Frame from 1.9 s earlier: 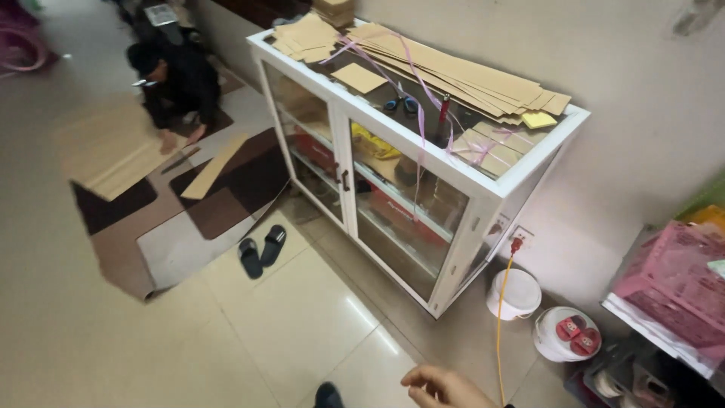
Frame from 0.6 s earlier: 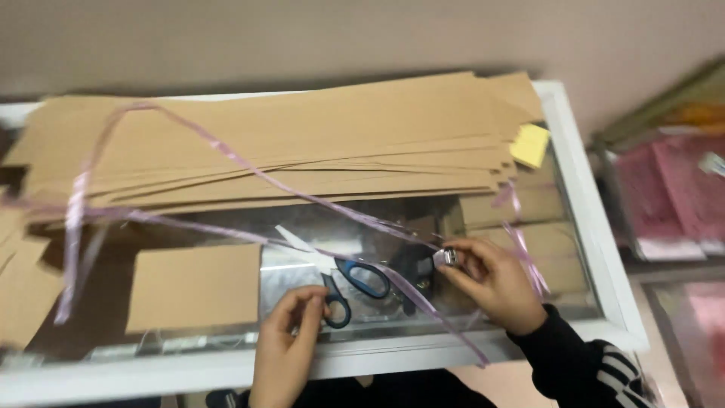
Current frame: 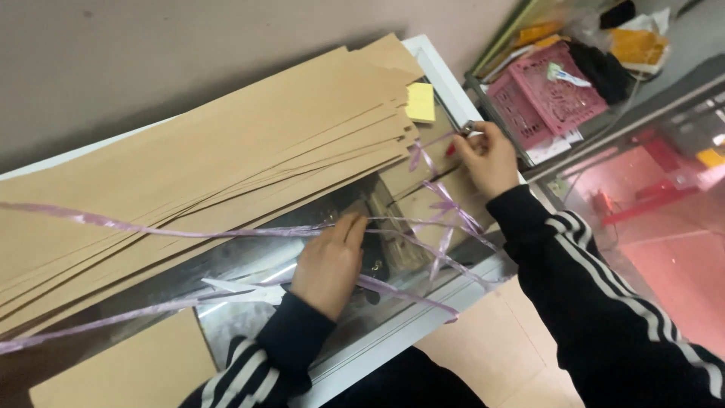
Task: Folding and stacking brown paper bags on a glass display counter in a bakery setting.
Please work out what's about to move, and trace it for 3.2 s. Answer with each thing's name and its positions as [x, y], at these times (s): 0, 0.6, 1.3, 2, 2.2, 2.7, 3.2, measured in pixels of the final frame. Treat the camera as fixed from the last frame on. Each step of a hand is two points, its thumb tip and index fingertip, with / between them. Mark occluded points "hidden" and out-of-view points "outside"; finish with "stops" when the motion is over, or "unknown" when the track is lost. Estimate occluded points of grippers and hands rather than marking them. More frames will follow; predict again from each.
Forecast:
red lighter: [459, 141] [466, 179] stops
long pink plastic ribbon: [244, 232] [247, 239] [355, 240] [305, 200] [276, 200] [172, 245] [172, 245]
pink plastic ribbon: [210, 298] [210, 298] [210, 298] [210, 298] [210, 298] [172, 309] [137, 286]
left hand: [356, 247]/[364, 220] [383, 242]/[382, 236] [177, 210]/[185, 203] [14, 115]/[4, 121] [50, 160]/[23, 130] [170, 317]/[175, 308] [106, 302]/[96, 309]
right hand: [453, 142]/[466, 129] [394, 265]/[399, 213] [581, 287]/[572, 285] [535, 269]/[529, 272] [516, 270]/[525, 252] [386, 296]/[382, 264] [380, 257]/[374, 249]

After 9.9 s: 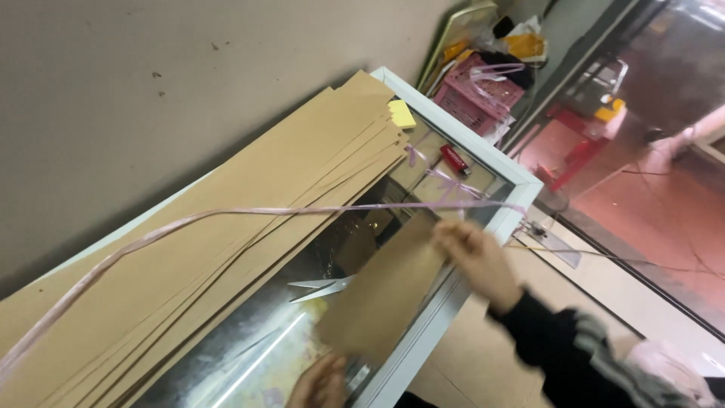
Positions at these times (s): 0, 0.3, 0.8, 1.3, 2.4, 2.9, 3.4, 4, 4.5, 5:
long pink plastic ribbon: [266, 211] [266, 211] [266, 211] [296, 216] [266, 198] stops
scissors with blue and black handles: [334, 287] [334, 287] [326, 303] [352, 276] [352, 276] [299, 284] [336, 295] stops
small stack of brown paper bags: [383, 289] [432, 208] [409, 219] [420, 213] stops
left hand: [352, 369]/[345, 343] [413, 298]/[411, 279] [399, 298]/[391, 282] [453, 232]/[398, 204] [456, 240]/[410, 199] [399, 270]/[338, 244] outside outside outside outside
right hand: [439, 237]/[433, 232] [462, 159]/[460, 161] [437, 163]/[433, 169] [477, 208]/[475, 196] [465, 182]/[454, 178] [476, 200]/[466, 188] outside outside outside outside

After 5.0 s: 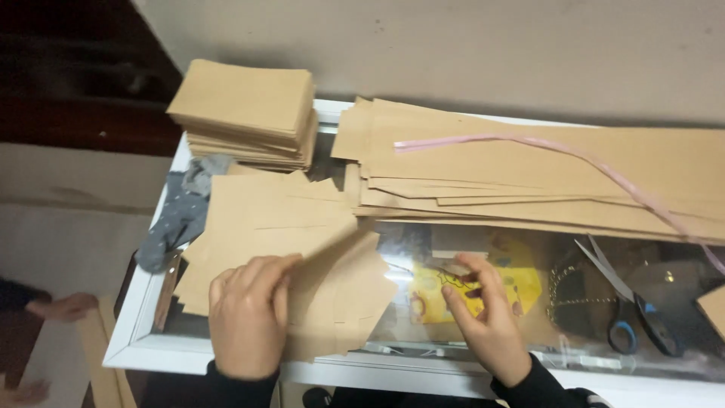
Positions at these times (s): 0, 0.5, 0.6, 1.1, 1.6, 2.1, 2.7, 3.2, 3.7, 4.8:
brown paper bags: [317, 258] [566, 325] [567, 331] [537, 314] [550, 308] [532, 294] [526, 295] stops
brown paper bags: hidden hidden hidden hidden hidden hidden [307, 292] [305, 292] [574, 328] [565, 317]
left hand: [284, 279]/[300, 262] [479, 317]/[494, 311] [497, 322]/[512, 310] [483, 313]/[480, 303] [463, 317]/[484, 303] [465, 304]/[455, 276] [314, 297]/[263, 286] [268, 305]/[252, 293] [506, 323]/[527, 312] [473, 307]/[480, 289]
right hand: [447, 292]/[457, 258] [585, 331]/[592, 333] [595, 344]/[603, 339] [553, 335]/[563, 323] [583, 311]/[579, 304] [583, 316]/[587, 287] [572, 325]/[575, 295] [544, 329]/[535, 306] [588, 338]/[612, 297] [605, 328]/[614, 321]

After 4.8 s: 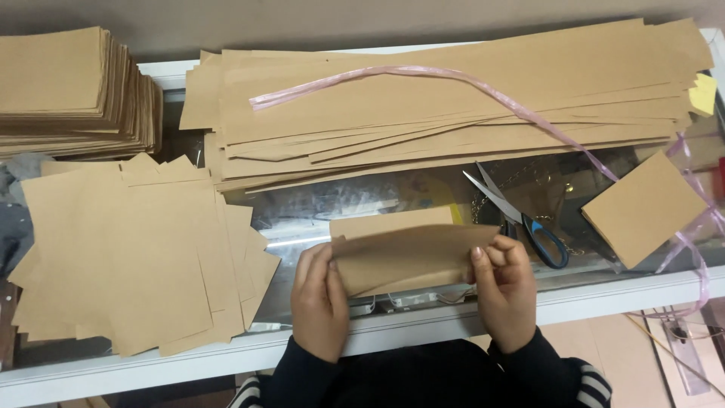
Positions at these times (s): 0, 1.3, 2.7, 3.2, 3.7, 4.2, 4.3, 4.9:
brown paper bags: [413, 257] [390, 247] [390, 247] [390, 247] hidden hidden hidden hidden
brown paper bags: hidden hidden [404, 303] [382, 268] [404, 265] [396, 259] [395, 259] [379, 254]
left hand: [328, 265]/[339, 244] [196, 261]/[174, 245] [350, 291]/[359, 277] [318, 277]/[322, 259] [344, 273]/[338, 245] [356, 290]/[325, 255] [363, 301]/[329, 256] [313, 271]/[284, 247]
right hand: [476, 255]/[485, 246] [460, 258]/[469, 233] [453, 273]/[446, 268] [455, 260]/[455, 249] [476, 255]/[479, 232] [445, 285]/[469, 240] [442, 295]/[468, 242] [450, 291]/[470, 237]

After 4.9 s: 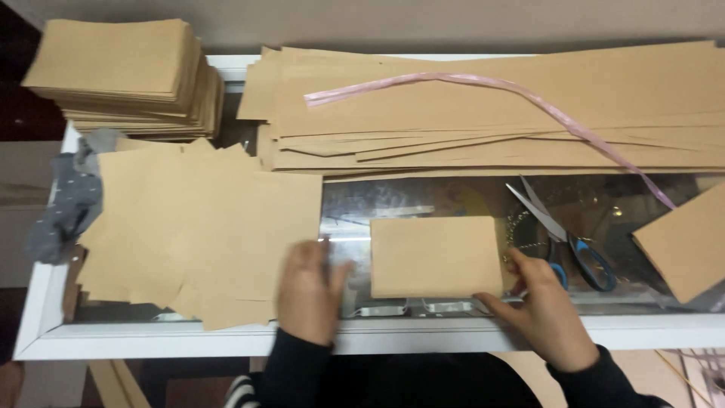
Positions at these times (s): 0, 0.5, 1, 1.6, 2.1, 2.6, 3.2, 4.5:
brown paper bags: hidden [275, 235] [222, 230] [412, 257] [438, 270] [444, 264] [430, 263] [445, 256]
left hand: [348, 264]/[323, 237] [283, 251]/[242, 252] [236, 248]/[195, 240] [343, 286]/[352, 273] [377, 274]/[377, 267] [374, 262]/[371, 245] [394, 312]/[360, 253] [453, 228]/[449, 213]
right hand: [482, 301]/[508, 248] [481, 289]/[501, 249] [487, 279]/[504, 242] [468, 288]/[514, 224] [490, 278]/[498, 252] [507, 266]/[516, 243] [464, 307]/[500, 242] [452, 292]/[478, 235]

